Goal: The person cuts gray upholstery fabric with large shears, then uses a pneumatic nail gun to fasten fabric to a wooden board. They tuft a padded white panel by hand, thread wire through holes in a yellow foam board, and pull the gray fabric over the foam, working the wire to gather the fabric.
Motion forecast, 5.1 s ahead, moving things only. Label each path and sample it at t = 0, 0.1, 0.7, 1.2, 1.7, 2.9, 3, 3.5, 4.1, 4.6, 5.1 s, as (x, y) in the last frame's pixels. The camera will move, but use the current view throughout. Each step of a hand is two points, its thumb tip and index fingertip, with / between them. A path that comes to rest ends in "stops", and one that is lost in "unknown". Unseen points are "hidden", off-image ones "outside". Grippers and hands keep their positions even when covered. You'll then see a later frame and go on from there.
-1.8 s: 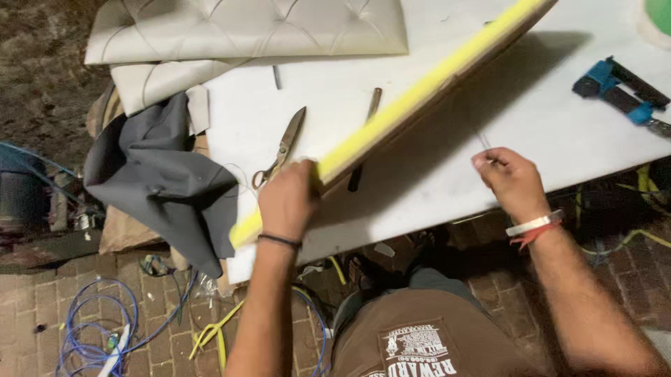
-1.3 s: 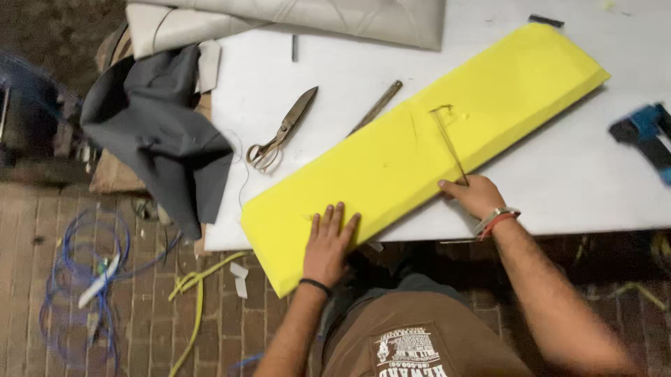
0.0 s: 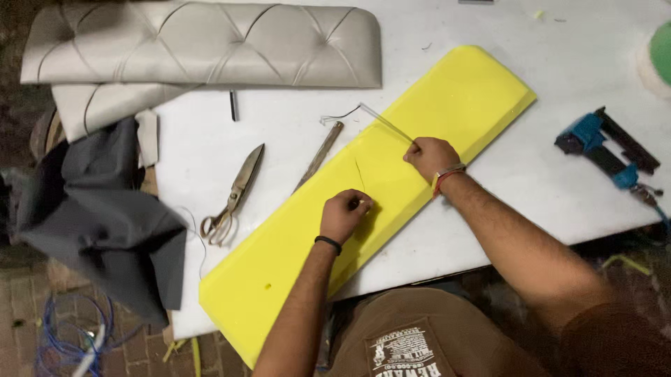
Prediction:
yellow foam-padded wooden board: (367, 194) (369, 192) (369, 186) (367, 185) (372, 184) (355, 176) (354, 174) (352, 180) (349, 190) (374, 202) (374, 202)
long wire needle with thread loop: (409, 139) (415, 158) (469, 82) (448, 85) (435, 160) (490, 66) (468, 67) (469, 85) (489, 115) (477, 162) (367, 221)
left hand: (367, 204)/(363, 202) (367, 203)/(363, 201) (349, 195)/(346, 196) (342, 199)/(339, 199) (435, 159)/(456, 165) (361, 290)/(349, 295) (364, 314)/(345, 309) (443, 194)/(452, 181) (396, 250)/(396, 244) (329, 288)/(323, 281) (272, 329)/(260, 314)
right hand: (407, 158)/(412, 157) (410, 160)/(410, 158) (466, 95)/(468, 98) (445, 93)/(451, 101) (452, 175)/(449, 171) (490, 74)/(483, 74) (464, 71)/(458, 63) (467, 90)/(460, 70) (483, 124)/(482, 99) (467, 186)/(475, 165) (357, 236)/(357, 217)

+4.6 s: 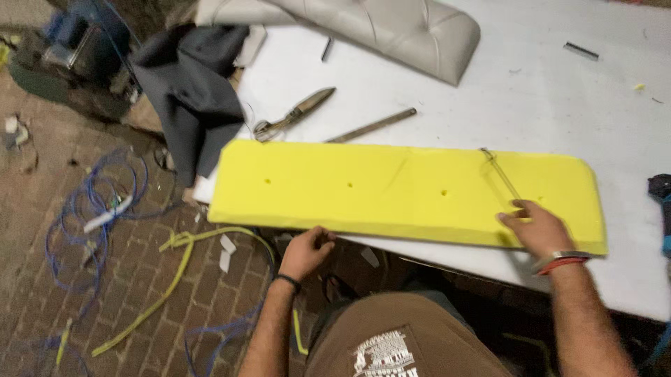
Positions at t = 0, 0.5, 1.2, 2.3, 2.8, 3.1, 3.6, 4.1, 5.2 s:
long wire needle with thread loop: (519, 201) (393, 199) (313, 148) (241, 75) (251, 34) (481, 8) (566, 177) (592, 205) hidden
gray upholstery fabric: (191, 89) (191, 89) (191, 89) (156, 158) (137, 165) (246, 72) (389, 144) (384, 168) (385, 143)
left hand: (331, 245)/(329, 238) (266, 258)/(262, 242) (212, 146)/(182, 133) (4, 248)/outside outside (77, 119)/(74, 108) (219, 171)/(221, 172) (303, 174)/(311, 163) (375, 236)/(375, 234)
right hand: (499, 218)/(516, 206) (378, 206)/(386, 194) (310, 153)/(306, 153) (213, 61)/(236, 77) (230, 26)/(234, 35) outside (528, 161)/(529, 179) (564, 184)/(566, 186) (557, 164)/(561, 163)

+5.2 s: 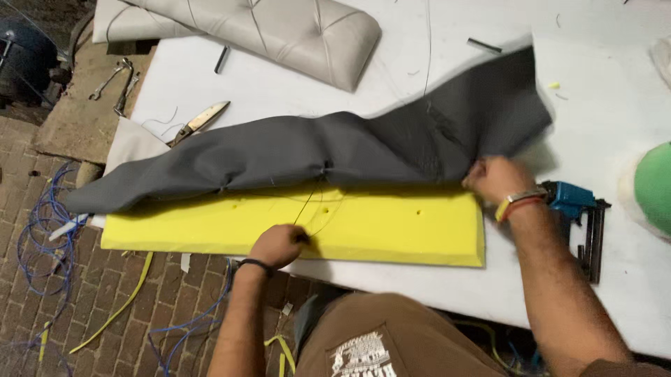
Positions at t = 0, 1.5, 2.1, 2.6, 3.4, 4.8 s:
long wire needle with thread loop: hidden (304, 178) (285, 169) (276, 151) (187, 125) (169, 222)
gray upholstery fabric: (320, 147) (195, 188) stops
left hand: (303, 244)/(306, 240) (271, 269)/(261, 261) (260, 201)/(265, 210) (172, 233)/(170, 222) (169, 212)/(145, 212) (152, 241)/(163, 239)
right hand: (474, 166)/(479, 165) (309, 196)/(306, 173) (281, 175)/(278, 174) (271, 135)/(263, 139) (176, 138)/(176, 138) (170, 226)/(167, 223)

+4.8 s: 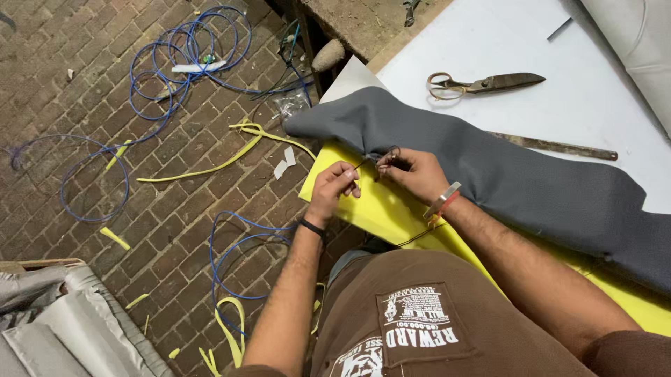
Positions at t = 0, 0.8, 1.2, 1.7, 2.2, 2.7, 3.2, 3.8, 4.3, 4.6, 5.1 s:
long wire needle with thread loop: (386, 164) (383, 170) (374, 172) (368, 172) (323, 185) (285, 196) (252, 206) outside (604, 238) (578, 228) (536, 227)
left hand: (355, 171)/(360, 173) (362, 169)/(367, 175) (363, 173)/(370, 179) (359, 210)/(361, 208) (358, 220)/(350, 217) (362, 203)/(359, 205) (258, 199)/(262, 198) (440, 246)/(444, 217) (386, 231)/(412, 219) (377, 228)/(404, 218) (379, 236)/(407, 226)
right hand: (386, 169)/(381, 163) (390, 164)/(386, 168) (377, 177)/(376, 173) (382, 184)/(362, 175) (412, 199)/(414, 196) (470, 221)/(464, 204) (434, 207)/(427, 197) (568, 241)/(585, 243) (508, 219)/(513, 216) (487, 212)/(489, 207) (474, 222)/(475, 213)

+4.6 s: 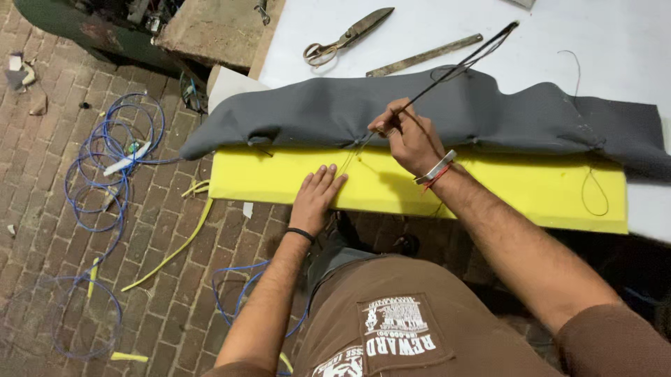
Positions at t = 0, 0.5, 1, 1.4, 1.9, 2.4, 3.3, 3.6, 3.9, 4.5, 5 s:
long wire needle with thread loop: (435, 86) (359, 83) (338, 153) (344, 122) (349, 138) (352, 138) (340, 146) stops
left hand: (327, 195)/(343, 174) (332, 201)/(349, 179) (334, 201)/(350, 178) (340, 194)/(355, 170) (340, 194)/(355, 171) (339, 189)/(356, 165) (357, 173)/(347, 158) (349, 163)/(347, 151) (354, 175)/(361, 178) (358, 170)/(362, 174) (324, 169)/(331, 173)
right hand: (387, 124)/(385, 118) (386, 139)/(381, 130) (368, 167)/(370, 159) (387, 136)/(388, 133) (383, 136)/(381, 134) (376, 134)/(373, 133) (397, 125)/(391, 128) (408, 133)/(405, 133) (403, 150)/(403, 151) (384, 149)/(378, 160) (366, 159)/(374, 154)

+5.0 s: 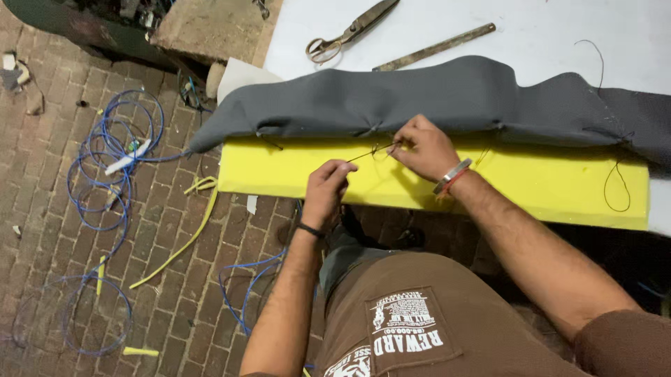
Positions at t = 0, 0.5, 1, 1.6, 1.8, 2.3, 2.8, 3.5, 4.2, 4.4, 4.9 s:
long wire needle with thread loop: (373, 152) (376, 149) (381, 149) (358, 182) (348, 196) (359, 176) outside outside outside outside outside
left hand: (346, 166)/(353, 170) (346, 210)/(338, 212) (359, 187)/(357, 190) (280, 264)/(287, 265) (326, 198)/(331, 202) (330, 164)/(324, 168) (504, 248)/(500, 246) (487, 224)/(479, 221) (484, 260)/(526, 240) (515, 255)/(526, 236) (563, 231)/(556, 229)
right hand: (390, 154)/(398, 148) (460, 223)/(456, 198) (424, 212)/(416, 164) (430, 211)/(430, 161) (479, 215)/(505, 160) (483, 254)/(511, 212) (541, 234)/(543, 222) outside (578, 237)/(583, 238) (576, 244)/(575, 241) (574, 252)/(577, 243)

